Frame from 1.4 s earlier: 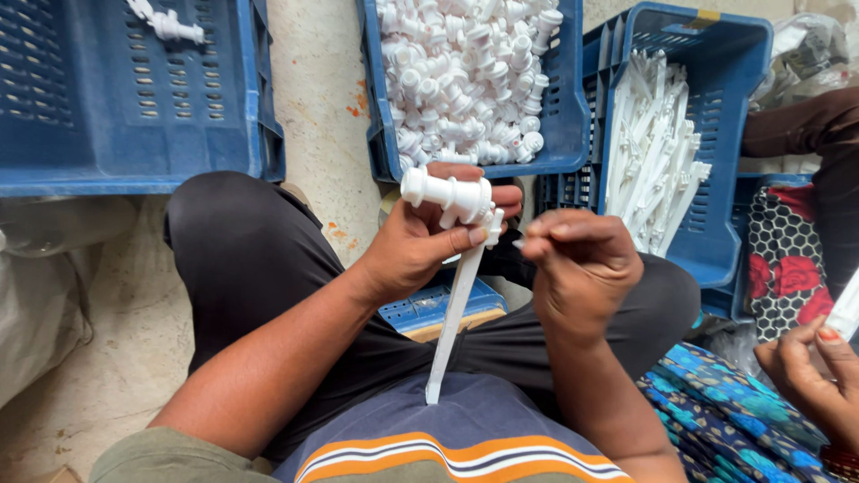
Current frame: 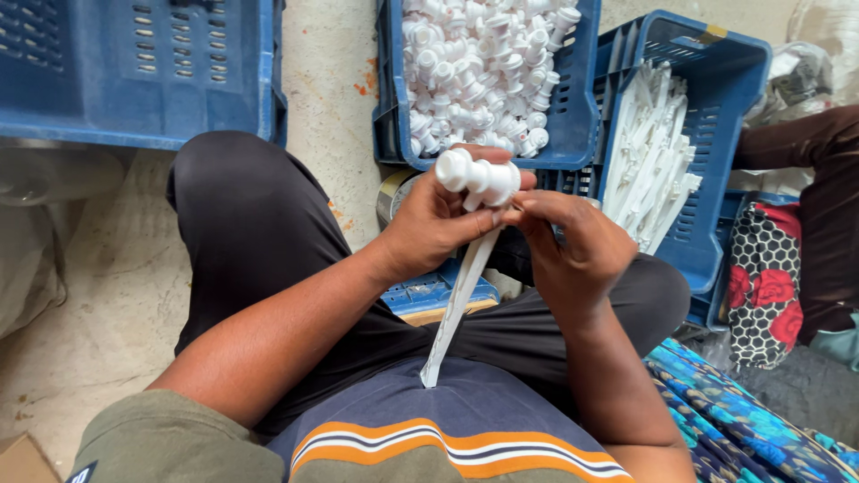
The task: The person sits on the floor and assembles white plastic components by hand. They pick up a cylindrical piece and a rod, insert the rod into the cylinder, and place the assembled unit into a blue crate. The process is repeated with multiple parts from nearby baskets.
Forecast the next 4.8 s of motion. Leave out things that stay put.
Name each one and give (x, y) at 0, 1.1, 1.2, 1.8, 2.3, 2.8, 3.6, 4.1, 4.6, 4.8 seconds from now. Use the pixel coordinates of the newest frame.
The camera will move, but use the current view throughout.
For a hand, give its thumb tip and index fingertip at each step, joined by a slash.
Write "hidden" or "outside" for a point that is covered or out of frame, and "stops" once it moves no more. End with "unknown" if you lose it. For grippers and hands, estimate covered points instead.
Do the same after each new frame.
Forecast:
white plastic cylinder and rod assembly: (481, 215) (491, 215) (492, 216) (516, 209) (593, 226) (606, 304) (575, 301) (558, 303) (559, 290) (527, 253)
left hand: (500, 215)/(507, 156) (504, 217)/(510, 163) (503, 215)/(509, 162) (511, 214)/(517, 151) (491, 251)/(543, 137) (520, 320)/(576, 273) (508, 319)/(561, 284) (500, 317)/(555, 287) (502, 316)/(547, 266) (493, 283)/(519, 210)
right hand: (517, 204)/(528, 202) (522, 209)/(522, 198) (520, 206)/(519, 195) (536, 212)/(542, 188) (539, 273)/(556, 210) (523, 312)/(604, 277) (505, 311)/(572, 276) (505, 308)/(562, 276) (510, 284)/(564, 270) (495, 248)/(536, 226)

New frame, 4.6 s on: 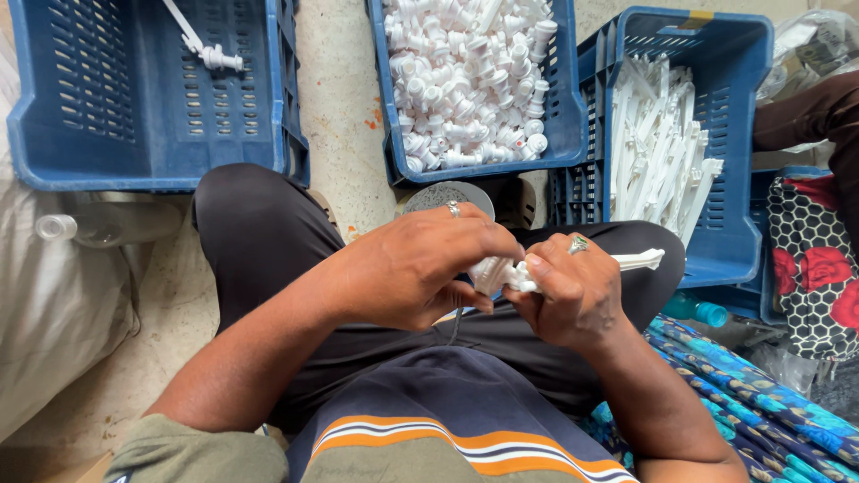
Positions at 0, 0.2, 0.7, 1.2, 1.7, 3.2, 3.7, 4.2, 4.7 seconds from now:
white plastic cylinder and rod assembly: (517, 274) (489, 244) (93, 61) (179, 71) stops
white plastic cylindrical piece: hidden hidden hidden hidden hidden (548, 214) (470, 163) (466, 161) (467, 134)
white plastic rod: hidden hidden hidden hidden (705, 244) (643, 89) (573, 118) (558, 126) (543, 115)
left hand: (485, 309)/(513, 256) (473, 280)/(484, 209) (104, 85)/(76, 81) (347, 93)/(326, 59) (487, 151)/(483, 139) (556, 237)/(572, 204) (503, 185)/(494, 150) (496, 189)/(488, 150) (481, 158)/(472, 113)
right hand: (497, 281)/(533, 259) (484, 250)/(512, 223) (506, 159)/(526, 121) (544, 166)/(554, 152) (780, 163)/(692, 141) (648, 93)/(657, 75) (583, 119)/(626, 84) (564, 136)/(589, 81) (551, 148)/(559, 130)

